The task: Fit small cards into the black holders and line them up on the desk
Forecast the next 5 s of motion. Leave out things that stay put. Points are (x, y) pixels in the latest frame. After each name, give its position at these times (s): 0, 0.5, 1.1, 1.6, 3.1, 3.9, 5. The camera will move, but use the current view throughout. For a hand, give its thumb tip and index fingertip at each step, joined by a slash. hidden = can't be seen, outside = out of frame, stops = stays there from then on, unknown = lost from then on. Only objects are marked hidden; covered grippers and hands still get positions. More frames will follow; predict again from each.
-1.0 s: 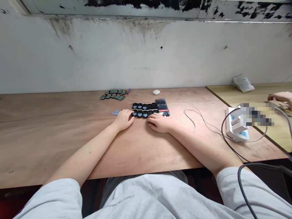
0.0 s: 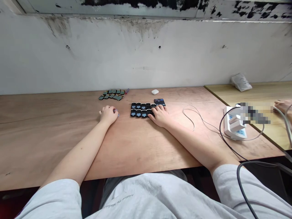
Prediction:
black card holder: (153, 106) (154, 111) (149, 123) (144, 124) stops
small blue card: (117, 112) (120, 111) (124, 110) (142, 122) (143, 124) (144, 125) hidden
left hand: (116, 111)/(117, 111) (117, 111)/(118, 112) (124, 111)/(125, 112) (141, 122)/(144, 122) (143, 127)/(146, 124) (143, 129)/(144, 128) (142, 129)/(146, 126)
right hand: (149, 115)/(152, 112) (149, 116)/(153, 118) (147, 129)/(146, 128) (148, 127)/(144, 124) stops

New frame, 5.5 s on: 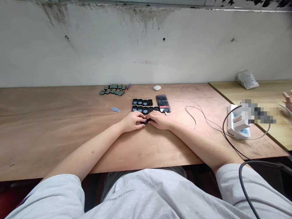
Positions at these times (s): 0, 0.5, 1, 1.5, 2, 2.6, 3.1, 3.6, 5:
black card holder: (146, 121) (146, 120) (146, 120) (146, 118) (127, 102) (135, 101) stops
black card holder: (156, 108) (156, 108) (156, 108) (156, 108) (156, 108) (156, 108) (156, 109) (150, 119) (145, 121)
small blue card: hidden (144, 120) (144, 120) hidden hidden (135, 103) stops
small blue card: (116, 109) (116, 109) (116, 109) (116, 109) hidden hidden (116, 110) (116, 109) (144, 120)
left hand: (145, 125)/(147, 122) (143, 122)/(146, 121) (143, 122)/(145, 122) (142, 120)/(146, 120) (128, 104)/(127, 104) (135, 108)/(135, 102) (116, 108)/(118, 107) (119, 109)/(119, 110) (142, 119)/(146, 118)
right hand: (149, 122)/(146, 121) (148, 123)/(146, 120) (148, 122)/(146, 120) (148, 122)/(145, 119) (150, 120)/(146, 118) (150, 120)/(147, 120) (153, 111)/(154, 110) (148, 122)/(150, 123) (149, 123)/(145, 122)

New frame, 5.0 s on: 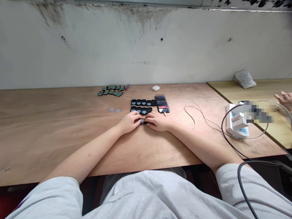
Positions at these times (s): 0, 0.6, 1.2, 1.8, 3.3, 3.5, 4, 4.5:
black card holder: (154, 103) (154, 103) (154, 103) (154, 103) (154, 108) (154, 109) (148, 122) (142, 123)
black card holder: (144, 122) (144, 122) (130, 105) (130, 109) (133, 109) stops
small blue card: (142, 121) (142, 122) hidden hidden (133, 111) stops
small blue card: (118, 111) (118, 111) hidden hidden hidden hidden hidden (136, 113)
left hand: (141, 120)/(145, 119) (141, 124)/(144, 122) (129, 108)/(129, 109) (130, 111)/(130, 113) (118, 110)/(118, 110) (118, 110)/(117, 111) (120, 108)/(122, 107) (135, 114)/(137, 114)
right hand: (148, 124)/(144, 123) (148, 123)/(144, 123) (149, 121)/(143, 117) (150, 118)/(147, 115) (150, 113)/(153, 114) (150, 112)/(153, 114) (146, 127)/(147, 125) (147, 125)/(144, 123)

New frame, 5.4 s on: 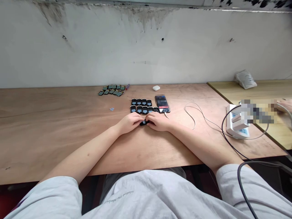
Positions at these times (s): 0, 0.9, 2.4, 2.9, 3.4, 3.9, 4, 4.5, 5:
black card holder: (144, 123) (143, 122) (144, 122) (144, 118) (126, 102) (134, 102) stops
black card holder: (156, 109) (156, 109) (156, 109) (156, 109) (156, 109) (156, 109) (155, 110) (155, 111) (145, 125)
small blue card: (142, 122) (142, 122) (143, 123) (142, 117) (137, 109) (134, 103) stops
small blue card: (112, 109) (112, 109) (112, 109) (112, 109) (112, 109) (112, 109) (112, 109) (112, 109) (118, 106)
left hand: (142, 122)/(145, 122) (141, 126)/(143, 124) (142, 126)/(145, 124) (141, 121)/(144, 121) (129, 105)/(126, 104) (132, 107)/(133, 102) (128, 106)/(129, 101) (113, 110)/(113, 109) (120, 108)/(118, 108)
right hand: (148, 124)/(146, 123) (148, 123)/(145, 123) (148, 123)/(145, 122) (149, 121)/(145, 119) (149, 121)/(146, 121) (149, 121)/(147, 121) (150, 118)/(147, 118) (151, 113)/(152, 113) (147, 128)/(145, 124)

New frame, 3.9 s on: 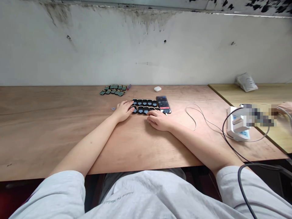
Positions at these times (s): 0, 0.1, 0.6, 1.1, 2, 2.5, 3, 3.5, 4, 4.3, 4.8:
black card holder: (157, 109) (157, 109) (156, 112) (146, 125) (147, 123) (147, 122) (147, 122) (147, 119) (125, 108) (131, 110) (134, 109)
small blue card: (113, 109) (113, 109) (114, 109) (120, 106) (145, 122) (145, 122) hidden hidden hidden hidden hidden
small blue card: (155, 105) (155, 105) (155, 105) (155, 105) (155, 105) (155, 105) (155, 105) (155, 105) (155, 105) (155, 105) (154, 113)
left hand: (133, 108)/(134, 102) (130, 106)/(130, 101) (114, 110)/(114, 109) (121, 108)/(119, 108) (144, 124)/(145, 126) (144, 126)/(146, 125) (143, 126)/(146, 125) (143, 122)/(146, 122) (126, 109)/(124, 109) (133, 111)/(131, 112) (133, 110)/(133, 110)
right hand: (150, 121)/(147, 121) (151, 119)/(148, 118) (152, 113)/(153, 113) (147, 128)/(145, 125) (149, 125)/(147, 124) (149, 125)/(147, 124) (149, 125)/(146, 123) (149, 122)/(146, 120) (152, 120)/(147, 116) (151, 116)/(150, 114) (149, 113)/(150, 106)

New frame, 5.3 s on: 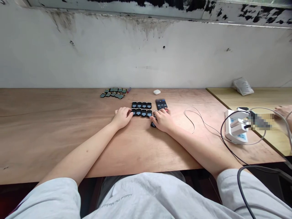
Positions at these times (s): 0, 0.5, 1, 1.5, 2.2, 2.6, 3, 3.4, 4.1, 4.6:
black card holder: (153, 124) (142, 127) (128, 107) (123, 106) (125, 105) (130, 105) (134, 105) stops
black card holder: (154, 113) (154, 113) (154, 113) (154, 113) (154, 113) (155, 114) (155, 114) (146, 123) (137, 117) (120, 106)
small blue card: (153, 125) (141, 129) hidden hidden hidden hidden (114, 110) (114, 110) (114, 110) hidden
left hand: (132, 112)/(132, 112) (147, 134)/(144, 127) (126, 108)/(128, 107) (121, 106)/(123, 107) (128, 107)/(127, 107) (131, 109)/(131, 104) (132, 111)/(133, 104) (142, 128)/(144, 126) (138, 117)/(140, 117) (116, 102)/(117, 106)
right hand: (151, 116)/(152, 116) (147, 130)/(145, 129) (149, 124)/(147, 123) (149, 124)/(147, 124) (149, 124)/(147, 124) (149, 122)/(148, 122) (151, 117)/(153, 116) (146, 129)/(146, 128) (150, 124)/(146, 122) (150, 124)/(147, 123)

